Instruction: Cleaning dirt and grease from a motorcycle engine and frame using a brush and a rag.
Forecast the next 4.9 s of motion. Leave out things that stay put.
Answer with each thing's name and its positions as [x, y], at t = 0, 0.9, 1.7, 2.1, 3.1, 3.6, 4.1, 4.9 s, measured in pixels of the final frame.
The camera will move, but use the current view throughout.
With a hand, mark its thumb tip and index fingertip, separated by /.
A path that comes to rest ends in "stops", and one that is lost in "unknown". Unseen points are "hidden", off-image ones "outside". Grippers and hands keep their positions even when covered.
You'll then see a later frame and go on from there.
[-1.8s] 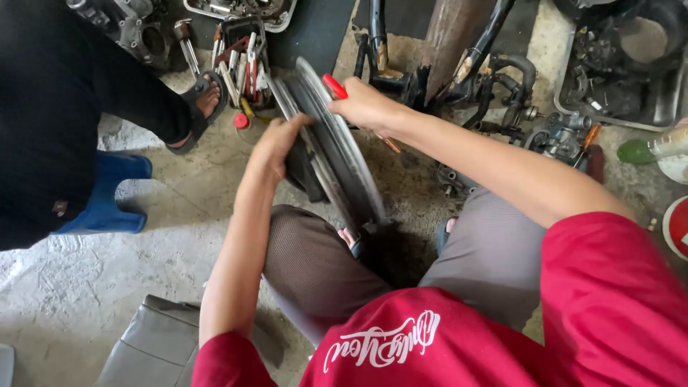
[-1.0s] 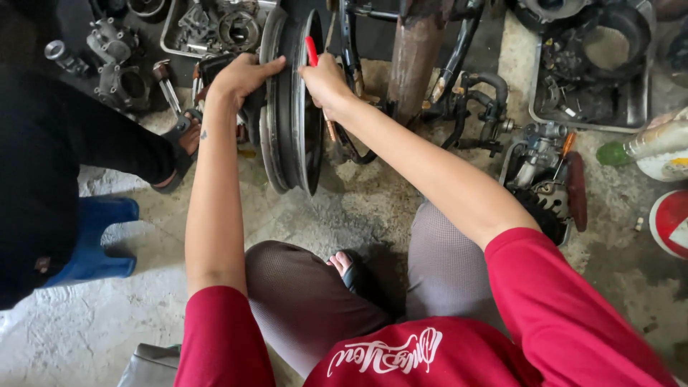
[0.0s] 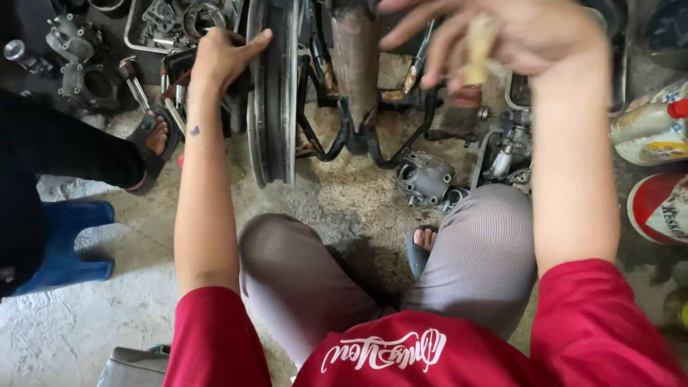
silver motorcycle wheel rim: [274, 91] [263, 60] stops
paintbrush with red-tipped wooden handle: [475, 59] [574, 69] [449, 33] [418, 69] [403, 69] [407, 70] [423, 48] [425, 72]
dark greasy rag: [234, 105] [258, 106] [223, 45] outside [261, 51] [283, 13] outside [359, 189]
left hand: [270, 34]/[227, 57] [259, 33]/[247, 41] outside outside outside outside [373, 26]/[362, 17] [433, 184]/[428, 148]
right hand: [444, 22]/[390, 15] outside/[565, 11] [453, 19]/[448, 30] [419, 63]/[423, 73] [404, 69]/[408, 74] [413, 56]/[412, 71] [427, 24]/[421, 41] [413, 68]/[420, 78]

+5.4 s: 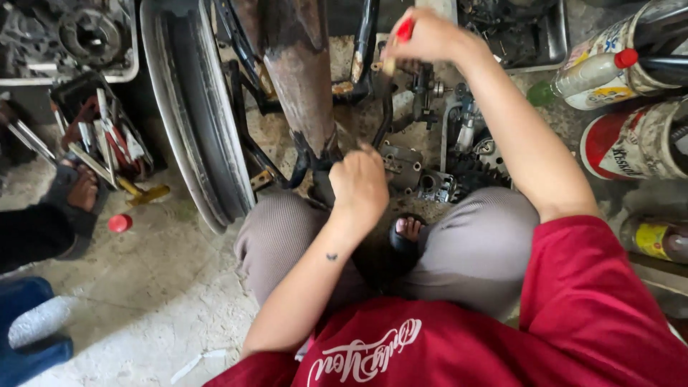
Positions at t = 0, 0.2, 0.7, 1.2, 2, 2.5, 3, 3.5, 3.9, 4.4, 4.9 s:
paintbrush with red-tipped wooden handle: [390, 65] [387, 74] [380, 93] [392, 69] [345, 48] [333, 44] [350, 51] [340, 33] [345, 45] stops
dark greasy rag: [323, 191] [327, 186] [323, 176] [337, 218] [344, 218] stops
left hand: [381, 175]/[364, 141] [370, 174]/[368, 135] [367, 183]/[364, 160] [357, 179]/[354, 186] [370, 183]/[366, 170] [369, 183]/[366, 172] [371, 191]/[366, 176] [375, 193]/[366, 174] [375, 190]/[368, 173] stops
right hand: [383, 55]/[391, 58] [375, 76]/[383, 80] [366, 98]/[386, 102] [376, 61]/[406, 85] [331, 45]/[336, 51] [337, 45]/[336, 48] [348, 52]/[354, 55] [344, 29]/[346, 34] [346, 44]/[349, 48] [323, 67]/[336, 69] [333, 33]/[343, 41]

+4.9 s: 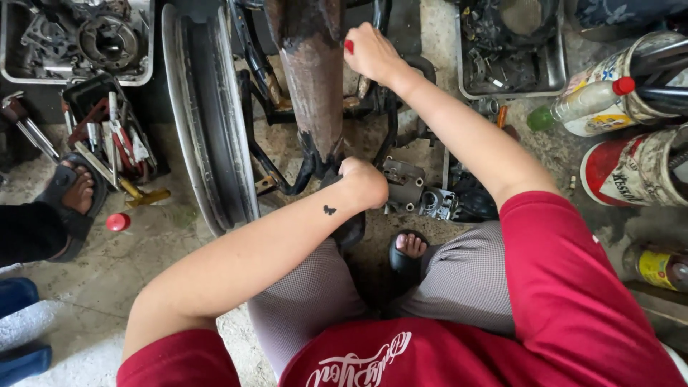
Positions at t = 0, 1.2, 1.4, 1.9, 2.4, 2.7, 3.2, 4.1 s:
paintbrush with red-tipped wooden handle: [354, 60] [367, 51] [339, 54] [334, 49] [333, 64] [333, 87] [344, 63] [354, 60]
right hand: [346, 48]/[354, 56] [356, 39]/[365, 54] [320, 59]/[339, 57] [332, 37]/[334, 50] [326, 62]/[335, 63] [316, 94]/[322, 108] [331, 60]/[349, 59] [356, 65]/[355, 69]

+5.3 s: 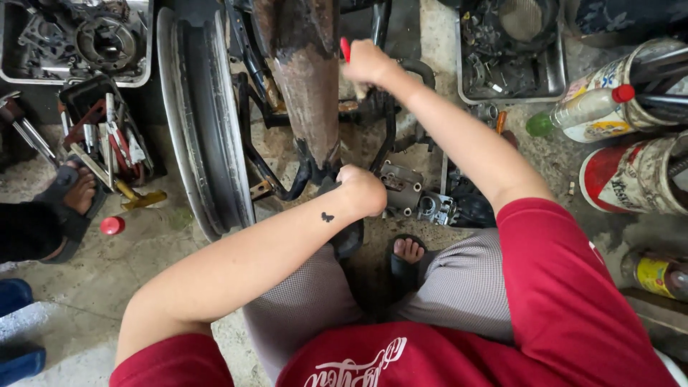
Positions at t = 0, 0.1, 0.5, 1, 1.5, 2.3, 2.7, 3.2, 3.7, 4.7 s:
paintbrush with red-tipped wooden handle: [353, 70] [351, 56] [354, 57] [351, 65] [354, 73] [355, 95] [352, 91] outside outside [355, 54]
left hand: [375, 207]/[368, 194] [375, 207]/[367, 194] [374, 208]/[365, 195] [376, 202]/[369, 186] [373, 193]/[365, 182] [371, 207]/[362, 192] [374, 198]/[364, 187] [377, 204]/[372, 188] stops
right hand: [351, 70]/[355, 71] [347, 51]/[353, 49] [349, 50]/[357, 51] [348, 64]/[356, 61] [350, 66]/[358, 71] [356, 90]/[361, 103] [340, 79]/[349, 82] outside outside [350, 50]/[357, 53]

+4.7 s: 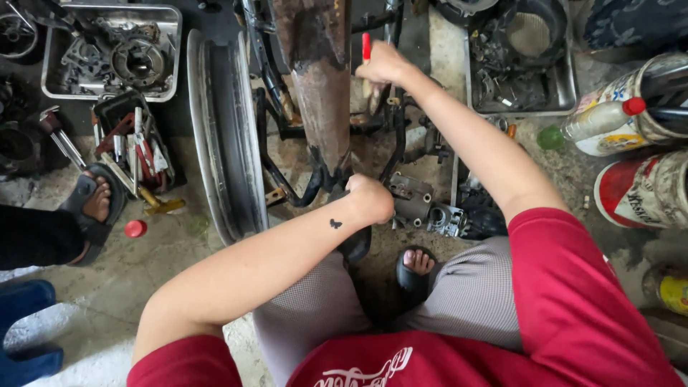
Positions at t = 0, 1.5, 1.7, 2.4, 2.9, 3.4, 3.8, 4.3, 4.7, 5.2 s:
paintbrush with red-tipped wooden handle: [367, 75] [395, 53] [397, 62] [406, 35] [406, 106] [412, 63] [378, 75] [367, 67] [368, 67] hidden
right hand: [361, 72]/[368, 74] [384, 46]/[392, 49] [385, 61]/[392, 61] [404, 37]/[406, 37] [397, 106]/[400, 106] [399, 70]/[406, 66] [363, 75]/[380, 76] [368, 72]/[372, 67] [369, 72]/[372, 68] [349, 93]/[358, 92]

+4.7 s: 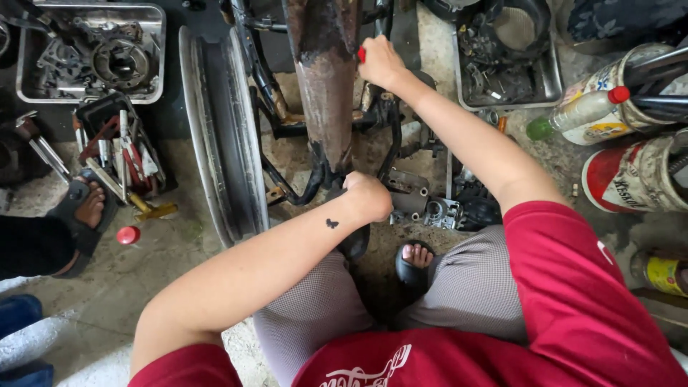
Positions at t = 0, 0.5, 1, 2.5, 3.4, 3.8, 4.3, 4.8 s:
paintbrush with red-tipped wooden handle: [362, 59] hidden hidden [295, 99] [269, 66] [268, 79] [268, 79] [264, 62]
dark greasy rag: [355, 242] [355, 240] [355, 240] [336, 212] stops
left hand: [382, 212]/[375, 199] [382, 214]/[375, 198] [379, 204]/[371, 190] [392, 225]/[386, 209] [379, 229]/[376, 211] [379, 229]/[378, 211] [381, 225]/[376, 207] [377, 223]/[379, 211]
right hand: [364, 64]/[367, 60] [343, 86]/[353, 85] [315, 50]/[323, 52] [288, 94]/[287, 100] [265, 60]/[265, 61] [260, 72]/[262, 78] [262, 74]/[264, 72] [253, 57]/[255, 61]

